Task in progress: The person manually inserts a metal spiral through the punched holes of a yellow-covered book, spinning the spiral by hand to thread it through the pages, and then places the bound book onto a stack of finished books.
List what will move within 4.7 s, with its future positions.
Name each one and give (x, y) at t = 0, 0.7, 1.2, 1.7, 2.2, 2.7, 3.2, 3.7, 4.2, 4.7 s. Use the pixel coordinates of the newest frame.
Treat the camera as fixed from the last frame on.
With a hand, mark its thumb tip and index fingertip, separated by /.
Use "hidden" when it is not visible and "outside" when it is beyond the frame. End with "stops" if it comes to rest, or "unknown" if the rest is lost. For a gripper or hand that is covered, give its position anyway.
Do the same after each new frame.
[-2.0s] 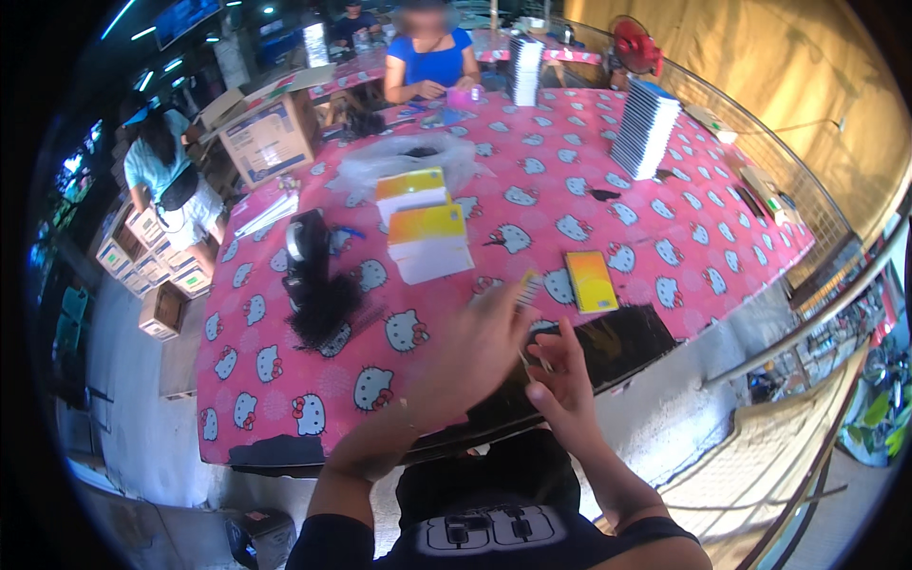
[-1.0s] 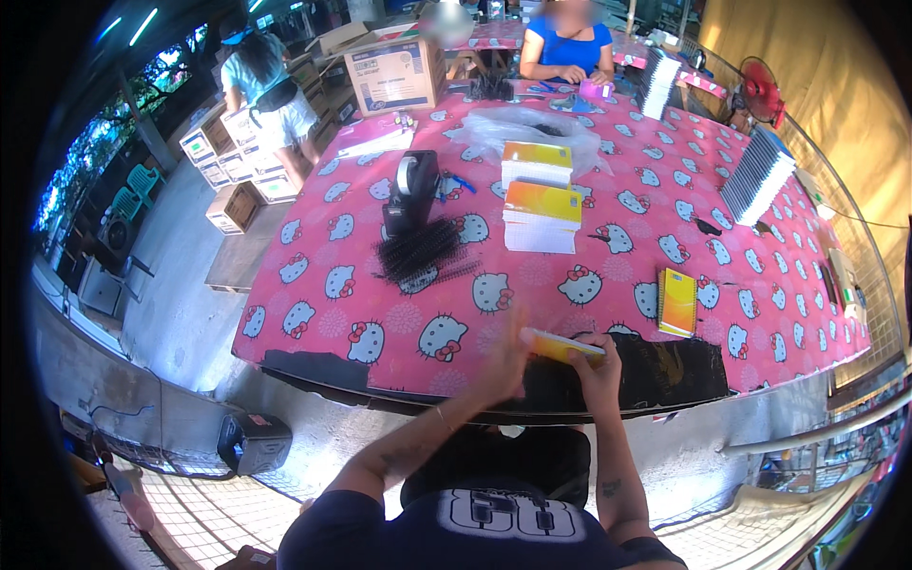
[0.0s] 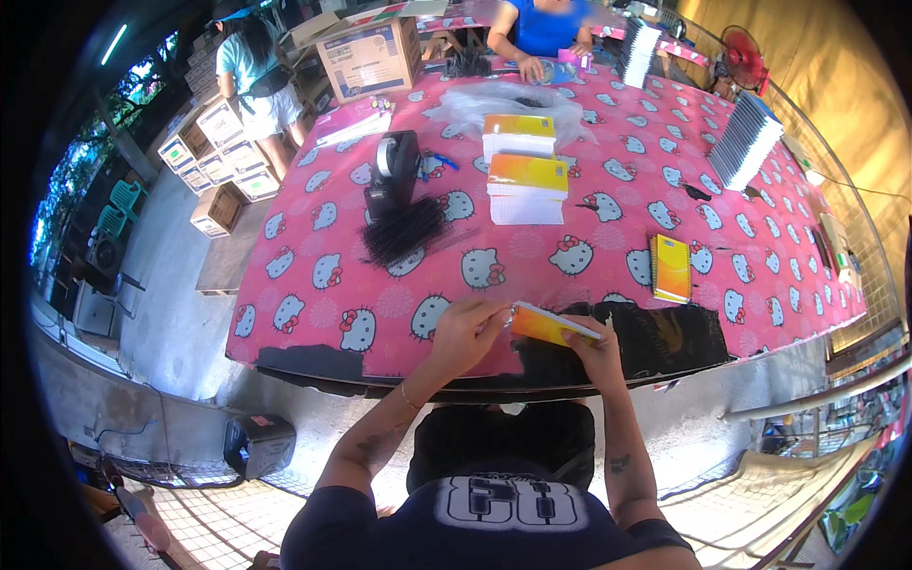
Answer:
yellow-covered notebook: (553, 326) (546, 343) (561, 345) (566, 345) (558, 338) (541, 340) (552, 344) (553, 346) (582, 327) (671, 265)
yellow-covered notebook: (527, 172) (527, 172) (527, 172) (527, 172) (527, 172) (527, 172) (527, 172) (527, 172) (527, 172) (551, 253)
black metal spiral: (489, 313) (508, 315) (534, 310) (545, 314) (525, 320) (532, 323) (536, 331) (540, 332) (586, 309) (650, 261)
left hand: (505, 317)/(505, 306) (516, 331)/(517, 306) (534, 373)/(523, 318) (543, 387)/(535, 333) (564, 380)/(558, 323) (573, 389)/(572, 338) (570, 349)/(572, 340) (568, 352)/(569, 342) (587, 298)/(598, 275) (525, 260)/(538, 243)
right hand: (564, 334)/(562, 320) (559, 346)/(554, 332) (564, 346)/(561, 330) (557, 346)/(554, 327) (559, 350)/(556, 330) (553, 353)/(552, 337) (590, 353)/(588, 340) (589, 355)/(590, 350) (619, 330)/(620, 307) (600, 314)/(626, 273)

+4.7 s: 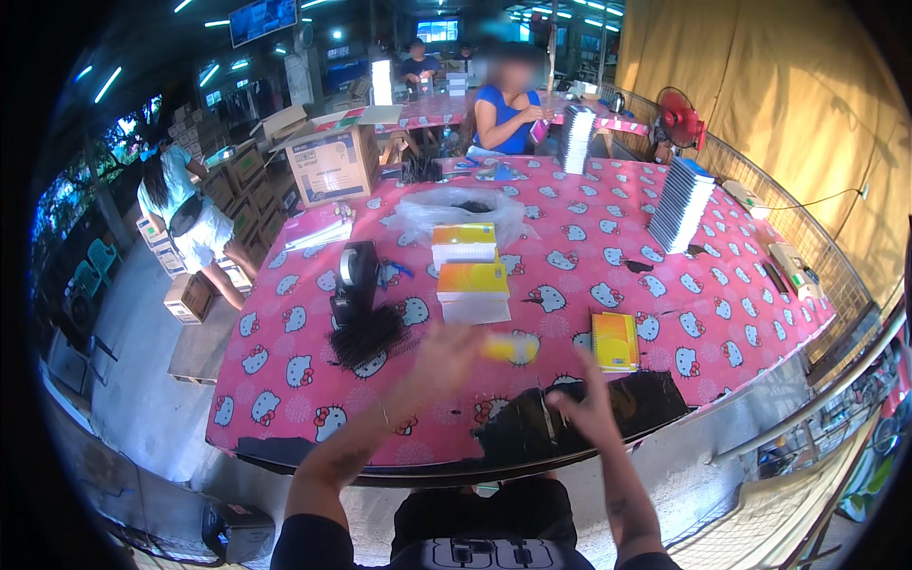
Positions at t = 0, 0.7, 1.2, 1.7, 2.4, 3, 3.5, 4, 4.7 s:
yellow-covered notebook: (499, 348) (511, 420) (510, 420) (509, 420) (506, 425) (518, 425) (521, 432) (511, 423) (500, 416)
black metal spiral: hidden (397, 324) (448, 404) (451, 407) (461, 405) (475, 405) (485, 410) (485, 409) (495, 403)
left hand: (475, 357)/(485, 341) (424, 335)/(421, 321) (453, 405)/(454, 388) (460, 409)/(460, 400) (471, 419)/(477, 400) (507, 439)/(489, 393) (515, 437)/(496, 386) (530, 448)/(514, 397) (521, 463)/(510, 417)
right hand: (550, 396)/(570, 356) (526, 422)/(524, 410) (522, 426)/(519, 413) (522, 426)/(518, 414) (519, 430)/(514, 418) (527, 429)/(527, 414) (523, 429)/(520, 411) (518, 429)/(513, 412) (514, 428)/(509, 414)

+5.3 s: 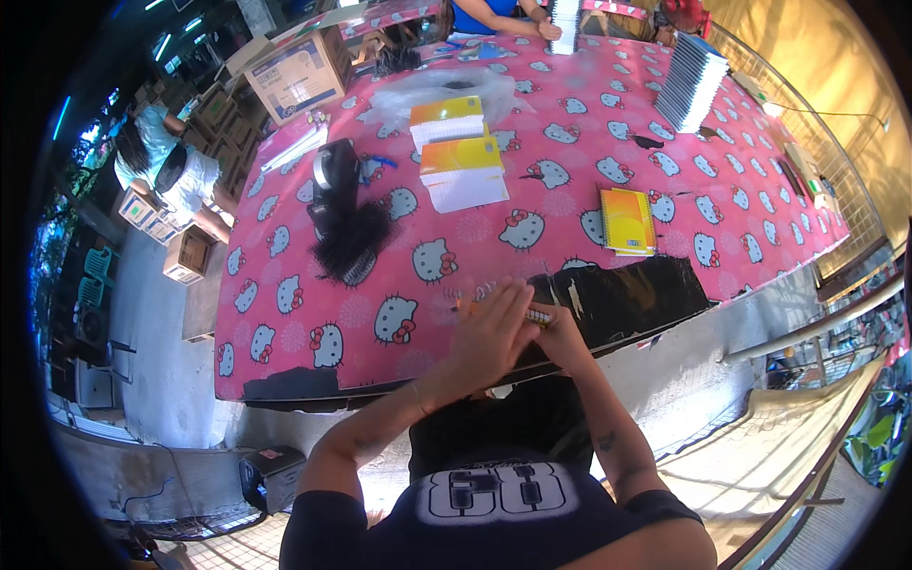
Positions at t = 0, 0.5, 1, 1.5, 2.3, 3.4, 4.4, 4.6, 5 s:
yellow-covered notebook: (504, 313) (517, 321) (552, 263) (630, 216) stops
yellow-covered notebook: (460, 154) (460, 154) (460, 154) (476, 169) (522, 308) (519, 312) stops
black metal spiral: (502, 299) (503, 307) (555, 257) (609, 217) (601, 221) stops
black metal spiral: hidden hidden hidden hidden hidden (361, 235) (444, 313) stops
left hand: (534, 333)/(529, 297) (527, 316)/(527, 307) (553, 286)/(551, 258) (458, 199)/(461, 181) (391, 231)/(376, 205) (388, 250)/(383, 235) (452, 320)/(451, 302) (454, 325)/(453, 309) (455, 315)/(453, 303)
right hand: (516, 325)/(512, 310) (555, 319)/(550, 313) (552, 302)/(571, 261) (613, 231)/(640, 190) (529, 315)/(532, 303) (529, 321)/(526, 307) stops

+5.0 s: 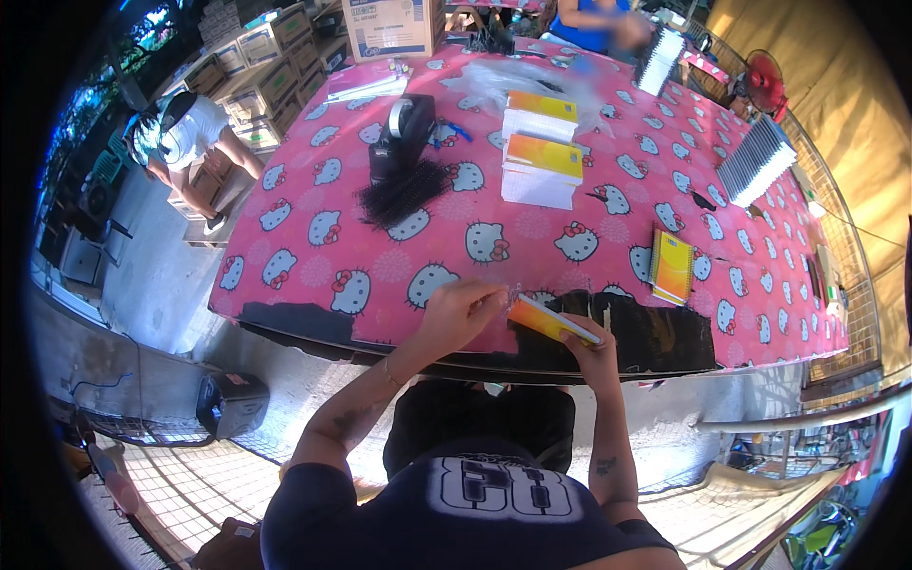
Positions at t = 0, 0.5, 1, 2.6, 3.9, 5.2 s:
yellow-covered notebook: (551, 322) (552, 326) (556, 327) (563, 340) (541, 333) (557, 341)
black metal spiral: (490, 298) (519, 299) (536, 292) (539, 316) (521, 310) (536, 317)
left hand: (500, 301)/(501, 290) (517, 308)/(527, 289) (546, 331)/(536, 270) (540, 327)/(545, 306) (551, 376)/(546, 320) (562, 347)/(564, 337)
right hand: (562, 333)/(561, 318) (563, 336)/(561, 320) (560, 328)/(559, 311) (572, 343)/(570, 325) (544, 346)/(541, 326) (582, 353)/(579, 341)

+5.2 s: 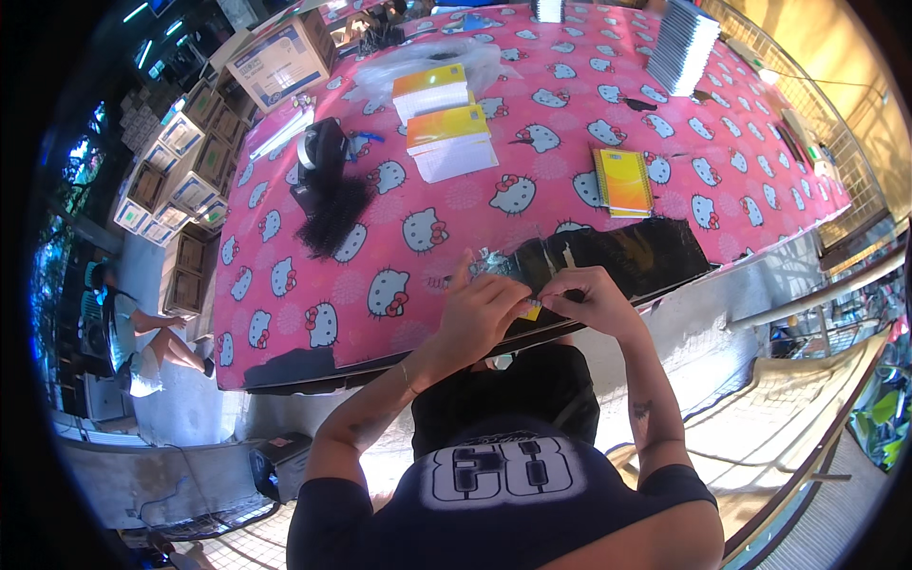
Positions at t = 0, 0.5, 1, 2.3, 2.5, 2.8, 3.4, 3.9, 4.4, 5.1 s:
yellow-covered notebook: (510, 304) (562, 234) (645, 141) (621, 183) stops
yellow-covered notebook: (446, 127) (446, 127) (446, 128) (504, 278) (505, 280) (500, 279) (499, 280) (505, 282) (504, 292) (509, 292)
black metal spiral: (482, 286) (565, 256) (639, 149) (599, 180) stops
black metal spiral: hidden hidden hidden hidden (356, 218) (420, 281) (430, 278) (444, 273) (456, 270) (460, 279)
left hand: (526, 306)/(525, 295) (534, 270)/(533, 247) (430, 158)/(441, 141) (380, 231)/(373, 224) (373, 222)/(366, 214) (430, 281)/(428, 262) (441, 279)/(438, 277) (463, 278)/(462, 261) (472, 281)/(471, 260) (478, 302)/(476, 282)
right hand: (552, 304)/(543, 294) (554, 278)/(575, 248) (662, 137)/(654, 122) (526, 283)/(526, 263) (524, 287)/(516, 268) (521, 287)/(510, 270) (522, 289)/(509, 273) (525, 287)/(513, 271) (523, 290)/(513, 273) (528, 297)/(515, 283)

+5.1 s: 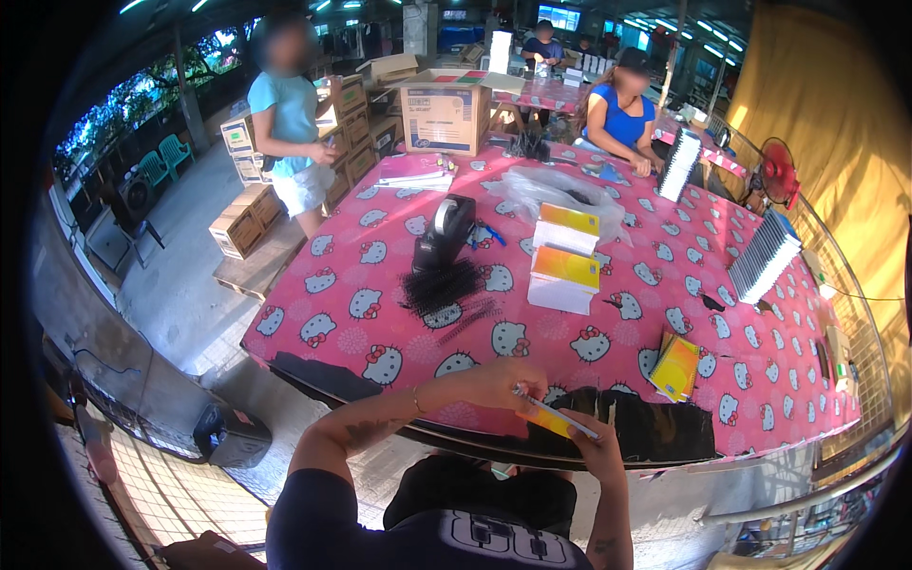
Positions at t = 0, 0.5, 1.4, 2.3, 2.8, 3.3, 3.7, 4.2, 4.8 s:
black metal spiral: (527, 392) (546, 384) (566, 386) (542, 394) stops
left hand: (533, 415)/(538, 399) (548, 415)/(557, 370) (557, 450)/(563, 395) (565, 446)/(575, 414) (559, 423)/(566, 409) (558, 423)/(566, 410) (557, 425)/(566, 412) (565, 419)/(570, 407) (560, 424)/(567, 414)

